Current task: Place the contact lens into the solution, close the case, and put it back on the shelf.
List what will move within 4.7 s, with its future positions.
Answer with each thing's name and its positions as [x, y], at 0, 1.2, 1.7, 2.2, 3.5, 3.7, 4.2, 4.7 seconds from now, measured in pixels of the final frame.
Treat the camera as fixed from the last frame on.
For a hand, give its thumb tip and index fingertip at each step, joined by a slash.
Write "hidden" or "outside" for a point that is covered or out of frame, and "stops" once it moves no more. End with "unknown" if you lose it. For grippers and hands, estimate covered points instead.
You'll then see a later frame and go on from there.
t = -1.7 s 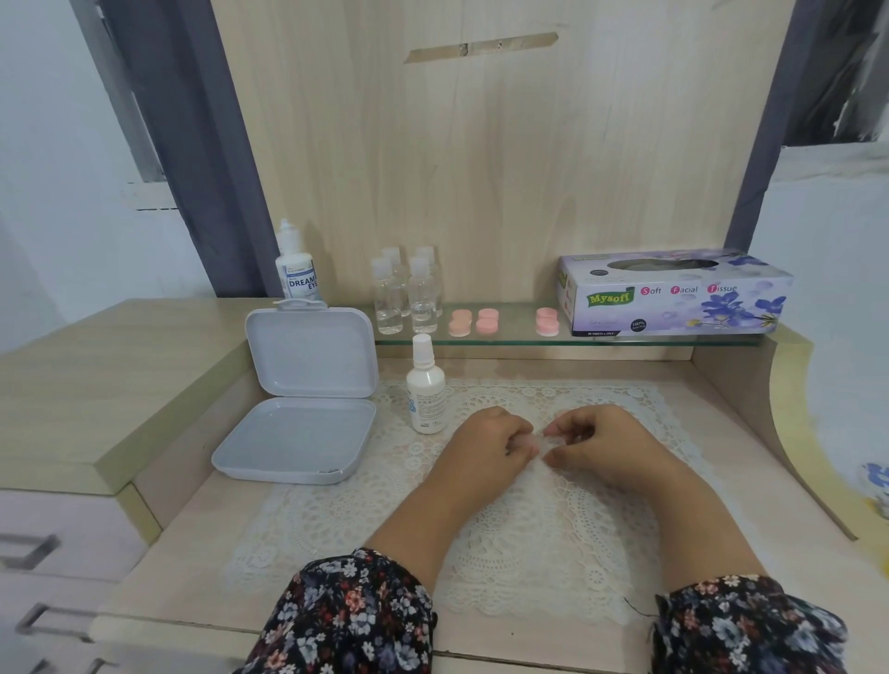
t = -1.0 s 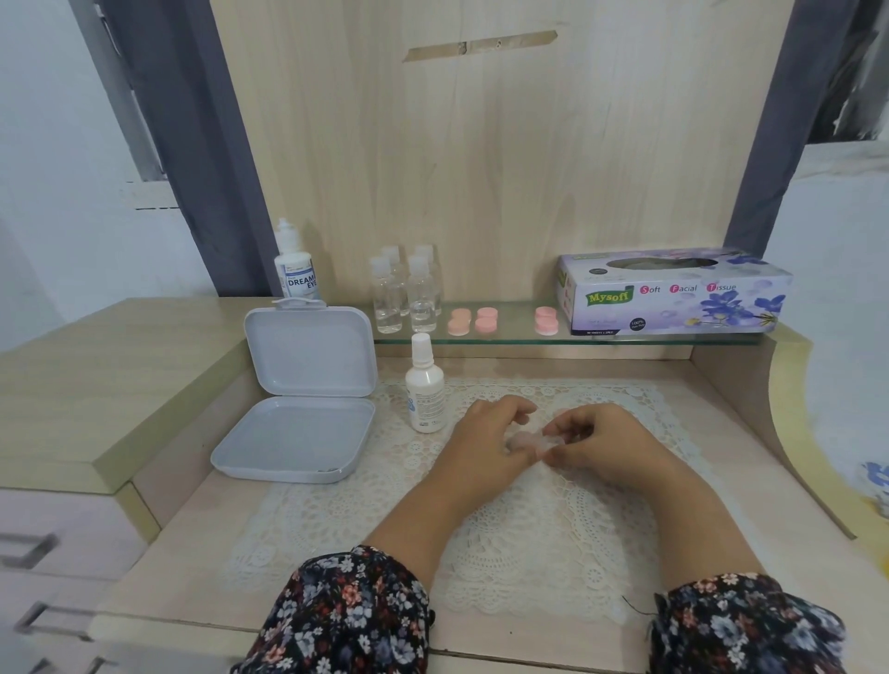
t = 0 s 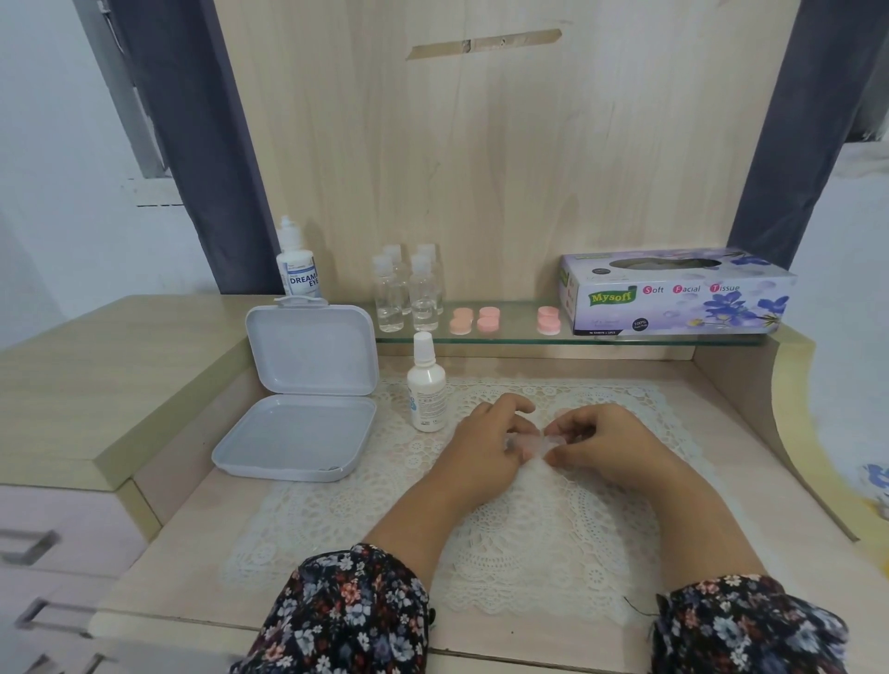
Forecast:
translucent pink contact lens case: [535, 446] [518, 441] stops
translucent pink lens case cap: hidden [568, 416] [568, 416] [551, 413] [538, 431] stops
left hand: [525, 442]/[536, 408] [521, 437]/[530, 418] [523, 441]/[530, 427] stops
right hand: [550, 461]/[545, 443] [595, 424]/[578, 398] [563, 414]/[559, 398] [550, 414]/[538, 400] [530, 442]/[527, 395] [541, 447]/[525, 393] [530, 447]/[522, 394] [533, 440]/[528, 391]

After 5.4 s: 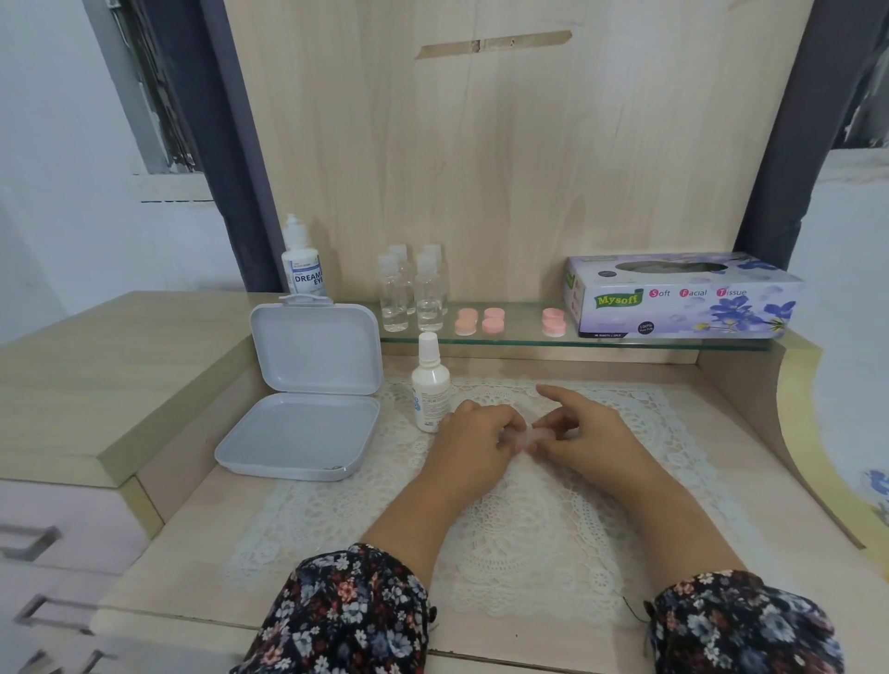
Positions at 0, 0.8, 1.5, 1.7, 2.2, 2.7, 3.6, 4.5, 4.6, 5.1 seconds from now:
translucent pink contact lens case: [526, 442] [526, 443] [527, 442] [527, 443] [527, 442] [526, 442] [533, 414] [519, 321] stops
translucent pink lens case cap: hidden hidden hidden hidden hidden hidden [525, 407] [519, 313] stops
translucent pink lens case cap: [540, 435] [540, 436] [540, 437] [542, 436] [541, 435] [540, 436] [544, 419] [518, 323] stops
left hand: [530, 434]/[531, 428] [519, 435]/[528, 424] [521, 433]/[530, 424] [522, 432]/[529, 421] [523, 433]/[528, 427] [524, 435]/[529, 426] [480, 446]/[487, 444] stops
right hand: [531, 444]/[536, 386] [529, 447]/[536, 388] [535, 444]/[538, 386] [530, 453]/[537, 379] [531, 449]/[534, 386] [543, 442]/[537, 383] [540, 428]/[536, 397] [516, 323]/[527, 300] [518, 323]/[527, 301] [546, 324]/[552, 298]

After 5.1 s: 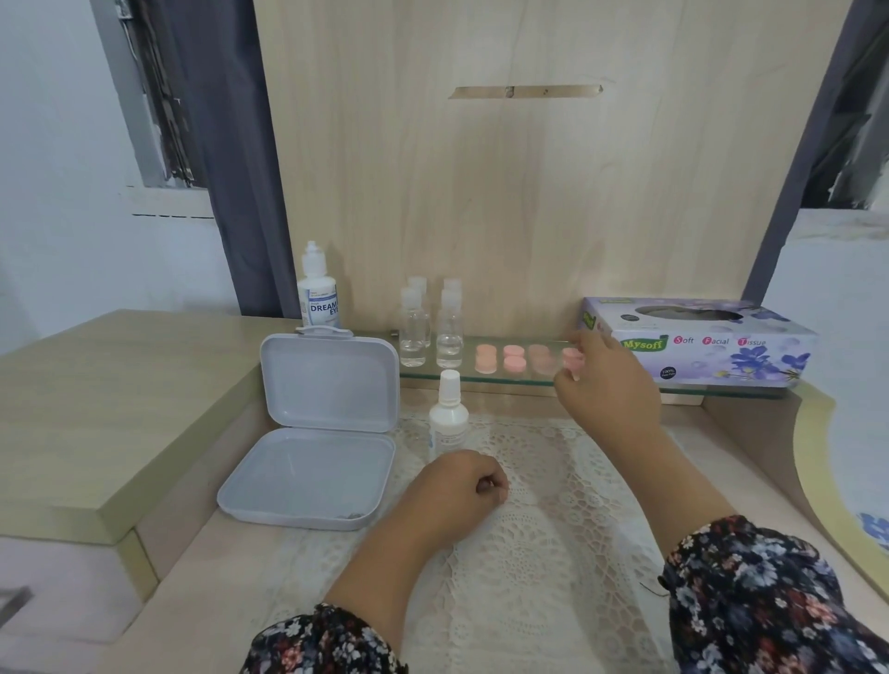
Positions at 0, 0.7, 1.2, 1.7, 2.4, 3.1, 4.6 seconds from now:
white contact lens case base: [572, 366] [575, 366] [578, 369] [580, 378] [546, 493] stops
pink lens case cap: [571, 353] [573, 357] [572, 359] [570, 368] [535, 490] stops
pink lens case cap: [574, 363] [578, 364] [583, 369] [590, 381] [563, 485] stops
left hand: [501, 487]/[508, 491] [501, 488]/[508, 492] [502, 487]/[510, 493] [501, 487]/[508, 490] [536, 489]/[539, 457] [541, 488]/[547, 475] [557, 499]/[540, 464]
right hand: [571, 366]/[575, 339] [589, 367]/[591, 378] [582, 371]/[584, 347] [578, 381]/[581, 360] [563, 494]/[548, 458] stops

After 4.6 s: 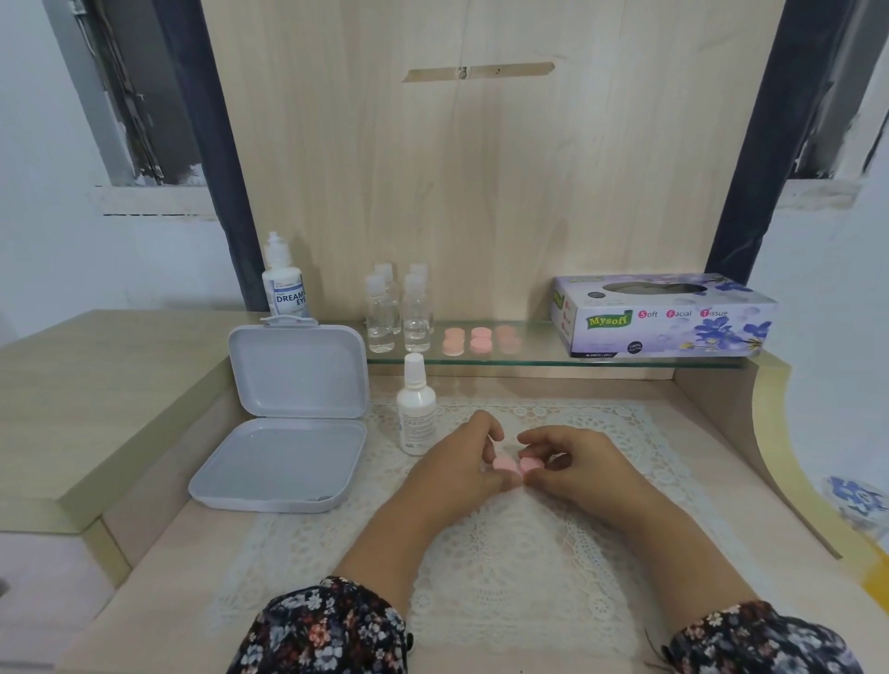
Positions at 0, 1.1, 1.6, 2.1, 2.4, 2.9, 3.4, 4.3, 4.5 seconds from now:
pink lens case cap: [506, 463] [500, 436] stops
left hand: [521, 473]/[505, 440] [500, 449]/[499, 438] [510, 472]/[504, 452] stops
right hand: [527, 474]/[514, 439] [528, 475]/[514, 441] [527, 475]/[514, 440] [512, 480]/[516, 430] [529, 476]/[514, 431] [523, 472]/[516, 419] [517, 476]/[518, 415] [510, 488]/[523, 401] [518, 478]/[518, 409]

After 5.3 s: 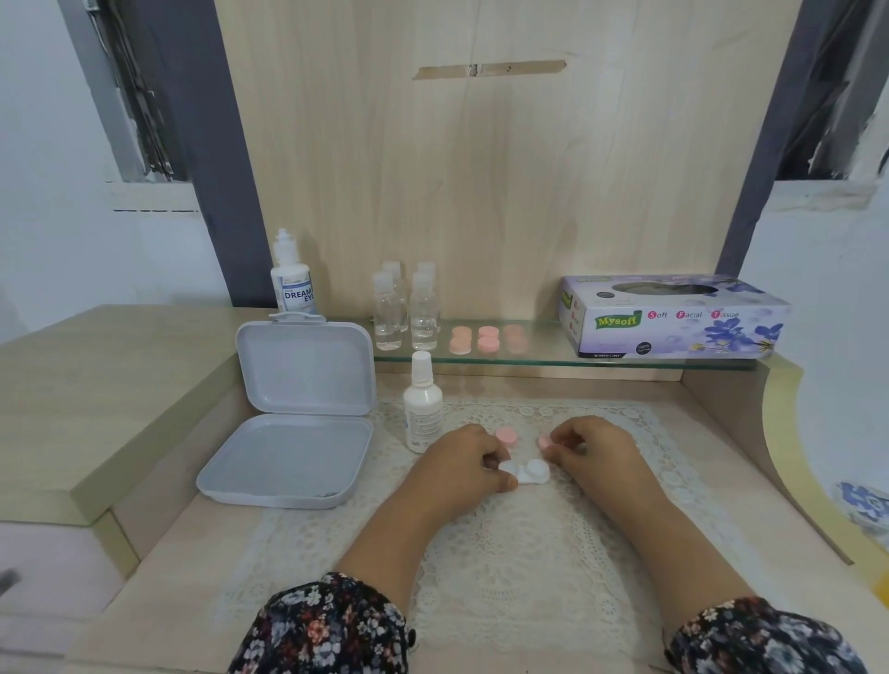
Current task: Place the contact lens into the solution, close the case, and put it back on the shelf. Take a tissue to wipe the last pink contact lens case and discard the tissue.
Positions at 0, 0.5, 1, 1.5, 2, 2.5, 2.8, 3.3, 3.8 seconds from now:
white contact lens case base: [525, 471] [518, 459] [497, 454] [350, 418] [344, 432] [385, 420] [494, 453] [510, 470] [513, 471]
left hand: [516, 474]/[510, 453] [508, 461]/[504, 455] [486, 458]/[484, 451] [343, 418]/[337, 413] [294, 458]/[322, 443] [375, 425]/[370, 420] [483, 448]/[478, 442] [498, 465]/[493, 447] [490, 421]/[486, 438]
right hand: [541, 441]/[548, 440] [553, 439]/[543, 431] [541, 430]/[524, 431] [450, 447]/[432, 444] [438, 453]/[423, 450] [494, 442]/[477, 436] [543, 439]/[526, 436] [550, 448]/[535, 447] [560, 415]/[547, 413]

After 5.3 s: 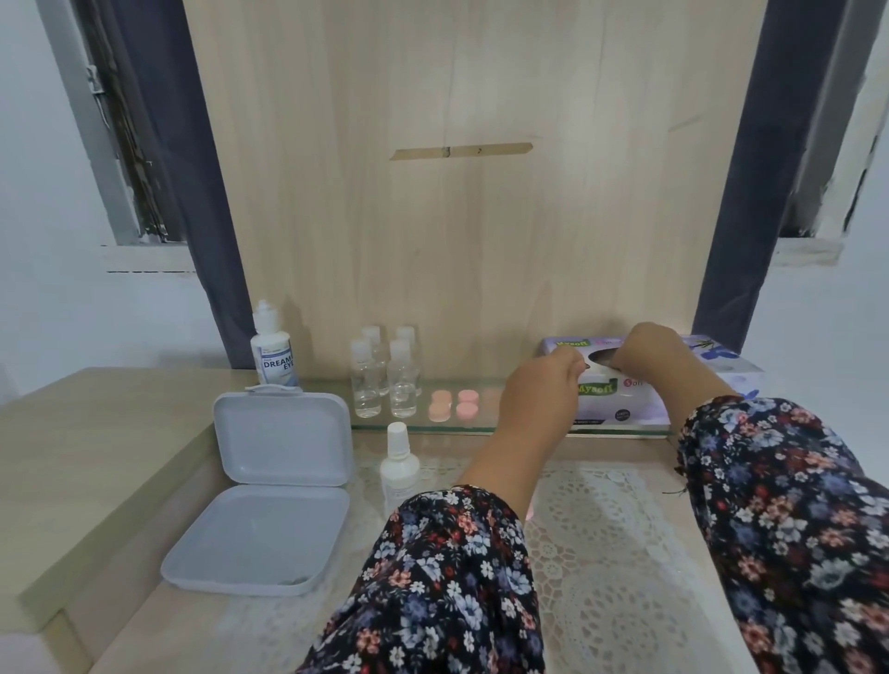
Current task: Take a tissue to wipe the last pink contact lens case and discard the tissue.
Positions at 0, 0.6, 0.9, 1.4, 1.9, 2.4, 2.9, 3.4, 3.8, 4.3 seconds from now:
white tissue: hidden hidden hidden hidden [600, 357] [606, 350] [611, 353] [509, 482] [454, 494] [476, 548]
left hand: [569, 363]/[574, 372] [570, 362]/[572, 374] [571, 364]/[573, 373] [571, 366]/[574, 375] [568, 365]/[574, 373] [571, 364]/[577, 373] [533, 353]/[552, 343] [495, 485]/[497, 465] [450, 497]/[467, 481] [481, 544]/[483, 532]
right hand: [598, 356]/[631, 363] [587, 355]/[626, 370] [598, 357]/[628, 370] [596, 359]/[628, 364] [605, 353]/[627, 367] [612, 340]/[613, 353] [648, 335]/[645, 335] [521, 489]/[523, 467] [504, 515]/[509, 495] [491, 549]/[503, 536]

